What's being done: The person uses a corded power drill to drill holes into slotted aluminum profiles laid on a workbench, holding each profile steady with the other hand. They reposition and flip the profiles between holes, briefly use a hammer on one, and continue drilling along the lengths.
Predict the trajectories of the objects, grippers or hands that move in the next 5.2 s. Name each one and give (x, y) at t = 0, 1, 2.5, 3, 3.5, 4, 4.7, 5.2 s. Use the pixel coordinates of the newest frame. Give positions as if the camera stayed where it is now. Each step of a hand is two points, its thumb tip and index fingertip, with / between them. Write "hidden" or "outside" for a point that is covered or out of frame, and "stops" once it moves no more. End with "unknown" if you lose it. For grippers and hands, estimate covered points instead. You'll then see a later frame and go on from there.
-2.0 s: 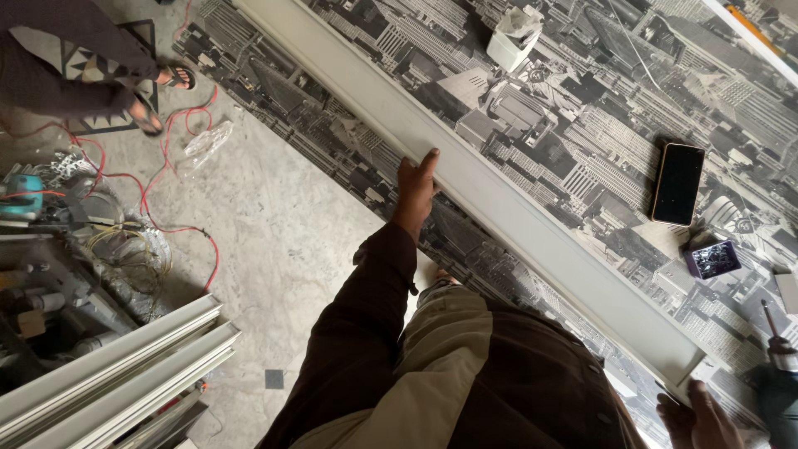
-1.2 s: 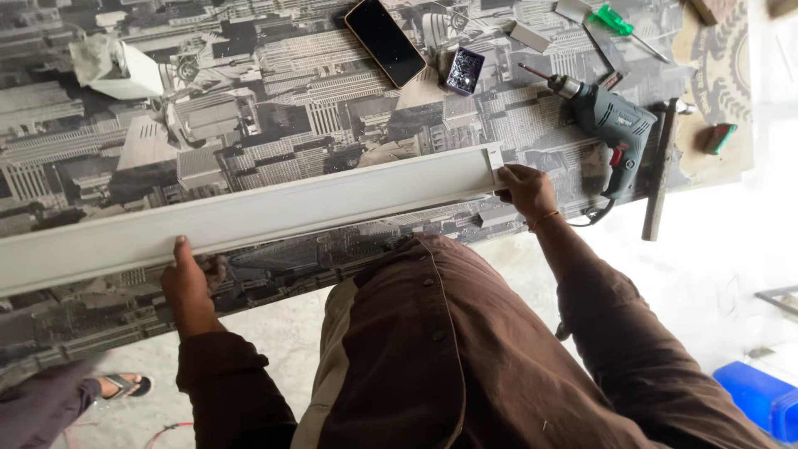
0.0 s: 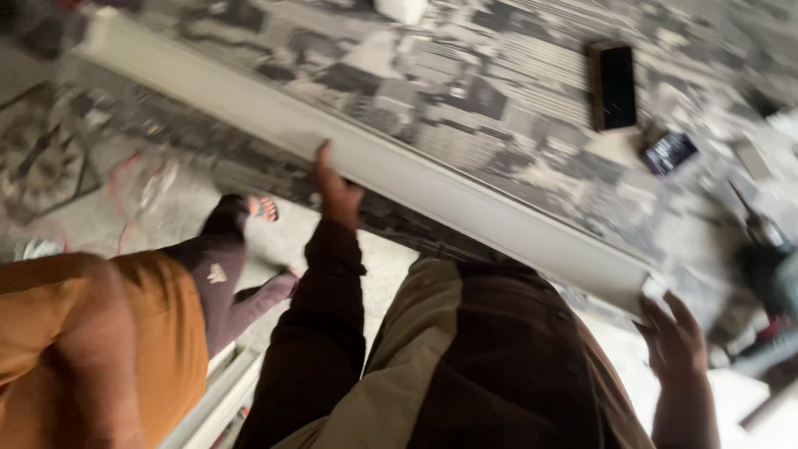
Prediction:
long smooth-faced white aluminum profile: (362, 156) (359, 255) (72, 431) outside outside outside hidden hidden
left hand: (325, 134)/(341, 125) (299, 275)/(310, 255) (118, 417)/(120, 399) outside outside outside (101, 398)/(114, 394) (44, 164)/(44, 145)
right hand: (642, 302)/(662, 280) (678, 214)/(672, 179) outside outside outside outside (174, 298)/(191, 281) (179, 222)/(195, 208)

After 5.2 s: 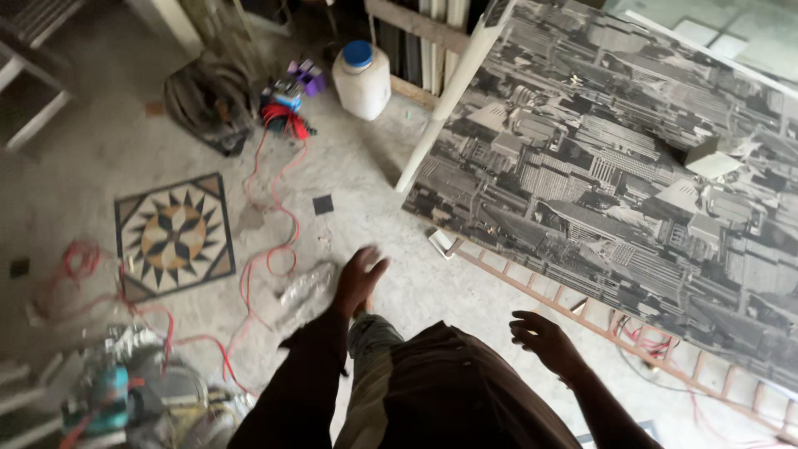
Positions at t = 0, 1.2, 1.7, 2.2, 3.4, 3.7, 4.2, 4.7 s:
long slotted aluminum profile: (449, 96) (445, 135) (435, 131) (407, 110) (331, 83) (332, 88) (362, 101) (519, 270)
long slotted aluminum profile: (456, 94) (460, 136) (454, 128) (459, 109) (478, 73) (472, 68) (468, 79) (468, 79)
left hand: (390, 260)/(376, 243) (420, 102)/(439, 39) (416, 109)/(434, 46) (391, 88)/(400, 27) (308, 36)/outside (305, 20)/outside (327, 25)/(382, 29) (505, 227)/(522, 225)
right hand: (516, 329)/(513, 316) (428, 92)/(464, 31) (429, 91)/(463, 28) (457, 87)/(478, 26) (481, 44)/(520, 14) (479, 61)/(525, 30) (375, 168)/(404, 135) (519, 278)/(495, 271)

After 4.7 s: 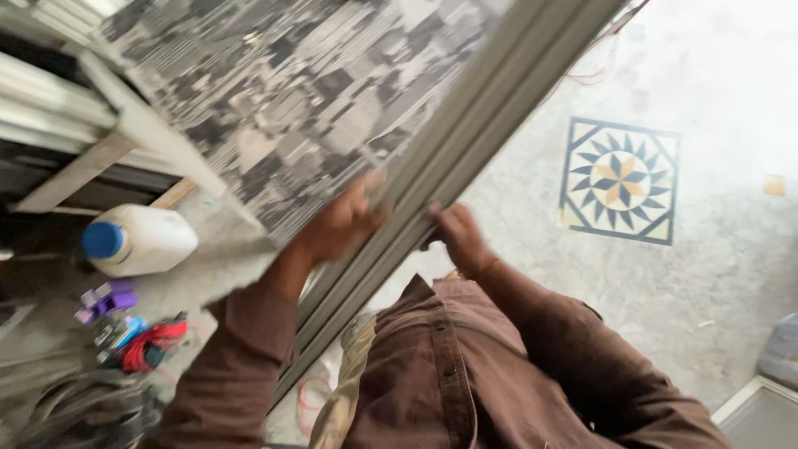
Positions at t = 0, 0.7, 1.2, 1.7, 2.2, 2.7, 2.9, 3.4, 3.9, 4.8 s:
long slotted aluminum profile: (421, 187) (515, 123) (514, 85) (519, 80) (524, 66) stops
long slotted aluminum profile: (168, 143) (168, 143) (168, 143) (168, 143) (168, 143) (170, 138) (214, 87) (372, 17) outside outside
left hand: (384, 209)/(383, 177) (459, 215)/(437, 154) (487, 145)/(465, 96) (489, 135)/(466, 92) (280, 122)/(244, 172) (203, 154)/(177, 165) (249, 108)/(218, 101) outside outside outside
right hand: (435, 206)/(418, 222) (599, 54)/(578, 78) (610, 4)/(597, 24) (602, 8)/(600, 35) (577, 36)/(594, 57) (545, 64)/(544, 66) (544, 62)/(542, 66) (597, 59)/(590, 67) (747, 36)/(731, 49) outside

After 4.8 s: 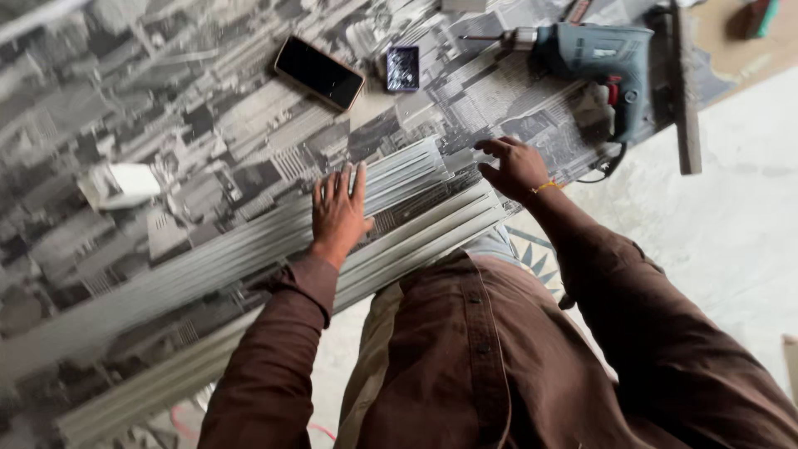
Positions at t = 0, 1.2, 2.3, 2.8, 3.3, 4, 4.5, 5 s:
long slotted aluminum profile: (268, 318) (293, 320) (263, 306) (263, 301) stops
long slotted aluminum profile: (224, 256) (240, 240) stops
small dark block: (480, 156) (504, 198) (501, 98) hidden hidden hidden hidden hidden
small aluminum angle bracket: hidden hidden hidden hidden outside (535, 130) (546, 155) (493, 168)
small aluminum angle bracket: hidden hidden hidden hidden outside (535, 121) (522, 128) (522, 128)
left hand: (373, 221)/(361, 164) (368, 307)/(366, 261) (354, 281)/(342, 235) (412, 243)/(394, 206) (413, 246)/(394, 207) (407, 248)/(393, 209) stops
right hand: (478, 168)/(477, 148) (511, 203)/(505, 187) (486, 90)/(486, 86) unknown

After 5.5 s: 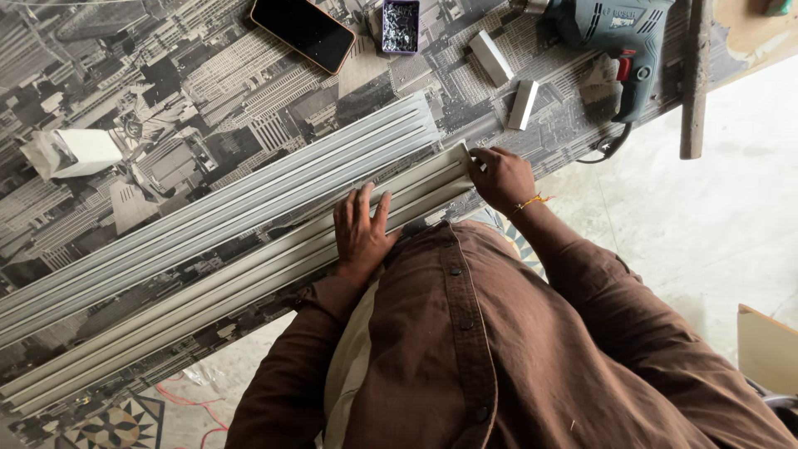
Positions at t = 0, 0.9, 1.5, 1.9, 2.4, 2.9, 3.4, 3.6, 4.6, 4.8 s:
long slotted aluminum profile: (243, 279) (252, 271) (228, 269) stops
long slotted aluminum profile: (214, 218) (214, 218) (221, 214) (219, 212) (219, 211) (230, 207) (225, 214) (226, 212) (202, 220) (208, 219)
wooden-handled hammer: (696, 69) (696, 69) (696, 69) (696, 69) (696, 69) (696, 69) (719, 57) (715, 93) (481, 195) (497, 190)
small aluminum angle bracket: (487, 60) (486, 46) (464, 108) (440, 104) (433, 111) stops
left hand: (401, 228)/(387, 191) (418, 219)/(390, 177) (369, 182)/(362, 116) (370, 186)/(359, 117) (370, 181)/(359, 115) (374, 178)/(359, 119) (386, 174)/(370, 111) (410, 165)/(398, 92) (427, 150)/(430, 95) (430, 150)/(431, 93)
right hand: (470, 162)/(471, 155) (487, 62)/(495, 28) (474, 103)/(479, 101) (443, 105)/(452, 99) (432, 115)/(436, 107) (545, 70)/(534, 61) (682, 66)/(691, 75) (684, 97)/(689, 93) (472, 207)/(484, 169) (491, 204)/(502, 167)

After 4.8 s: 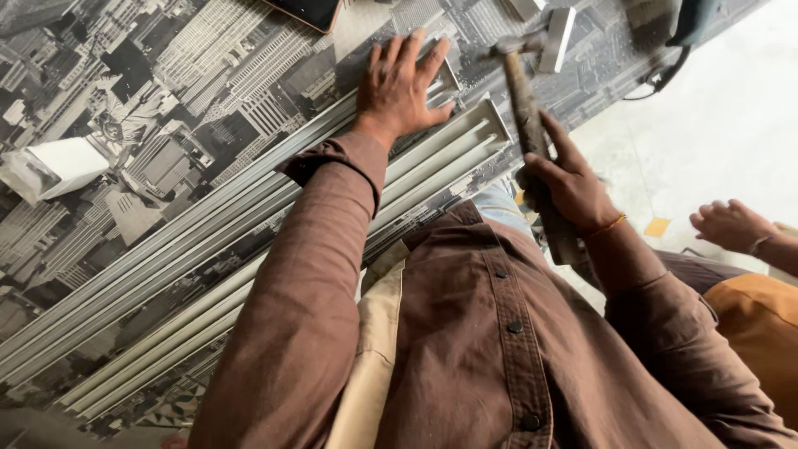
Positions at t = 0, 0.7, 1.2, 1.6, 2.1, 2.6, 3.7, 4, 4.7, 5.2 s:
long slotted aluminum profile: (237, 297) (273, 277) (261, 274) (257, 283) (258, 290) (261, 280) stops
wooden-handled hammer: (534, 143) (555, 198) (546, 208) (556, 199) (762, 22) outside outside stops
blue-gray corded power drill: (698, 19) (698, 19) (698, 19) (698, 19) (698, 19) (698, 19) outside outside (575, 243) (578, 250)
small metal screw: hidden hidden hidden hidden hidden hidden outside outside (396, 138) (400, 140)
left hand: (448, 103)/(445, 33) (487, 163)/(500, 108) (485, 162)/(495, 109) (484, 163)/(491, 110) (500, 168)/(507, 104) outside outside outside (381, 130)/(396, 141) (385, 127)/(400, 139)
right hand: (529, 162)/(538, 115) (552, 213)/(565, 168) (548, 220)/(558, 177) (555, 216)/(564, 173) (739, 41)/(756, 9) outside outside outside/(767, 113) (604, 297)/(601, 219) (609, 309)/(605, 220)

